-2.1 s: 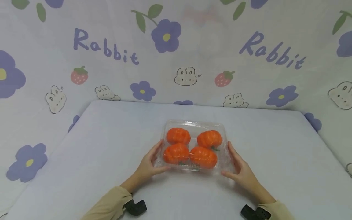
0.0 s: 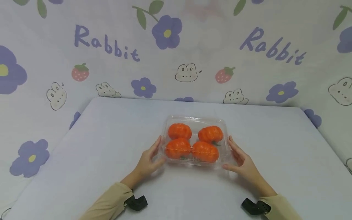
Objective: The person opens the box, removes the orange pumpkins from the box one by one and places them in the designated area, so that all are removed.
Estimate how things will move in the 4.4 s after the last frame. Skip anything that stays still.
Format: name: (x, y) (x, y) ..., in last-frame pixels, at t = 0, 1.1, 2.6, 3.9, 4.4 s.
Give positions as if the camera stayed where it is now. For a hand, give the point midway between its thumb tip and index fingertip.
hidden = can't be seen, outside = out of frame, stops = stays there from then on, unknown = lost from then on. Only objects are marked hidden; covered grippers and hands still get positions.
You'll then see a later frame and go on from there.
right hand: (226, 150) (230, 135) (225, 107) (223, 113) (223, 114)

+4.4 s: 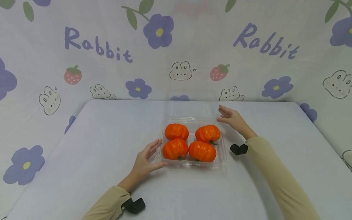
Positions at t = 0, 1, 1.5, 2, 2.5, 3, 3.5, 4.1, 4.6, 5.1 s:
right hand: (219, 112) (220, 112) (223, 108) (226, 106) (231, 110) (224, 125) (218, 134) (210, 143) (207, 148) (207, 148)

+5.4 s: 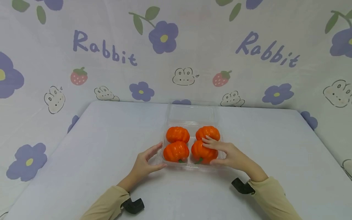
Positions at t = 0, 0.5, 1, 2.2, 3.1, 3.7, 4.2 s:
small orange pumpkin: (205, 152) (204, 151) (205, 151) (206, 150) (207, 149) (209, 148) (211, 146)
right hand: (208, 151) (207, 150) (209, 149) (213, 146) (213, 143) (214, 141) (217, 139)

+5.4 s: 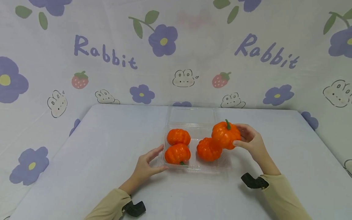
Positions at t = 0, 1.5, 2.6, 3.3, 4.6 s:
small orange pumpkin: (226, 136) (241, 137) stops
right hand: (232, 131) (245, 135) (246, 135) (245, 134) (255, 120)

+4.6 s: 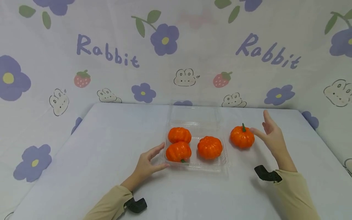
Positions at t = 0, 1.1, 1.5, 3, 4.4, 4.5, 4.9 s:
small orange pumpkin: (210, 148) (210, 148) (210, 148) (209, 143) (209, 137) (208, 140) (208, 142)
right hand: (255, 118) (231, 127) (224, 135) (211, 143) (214, 137) stops

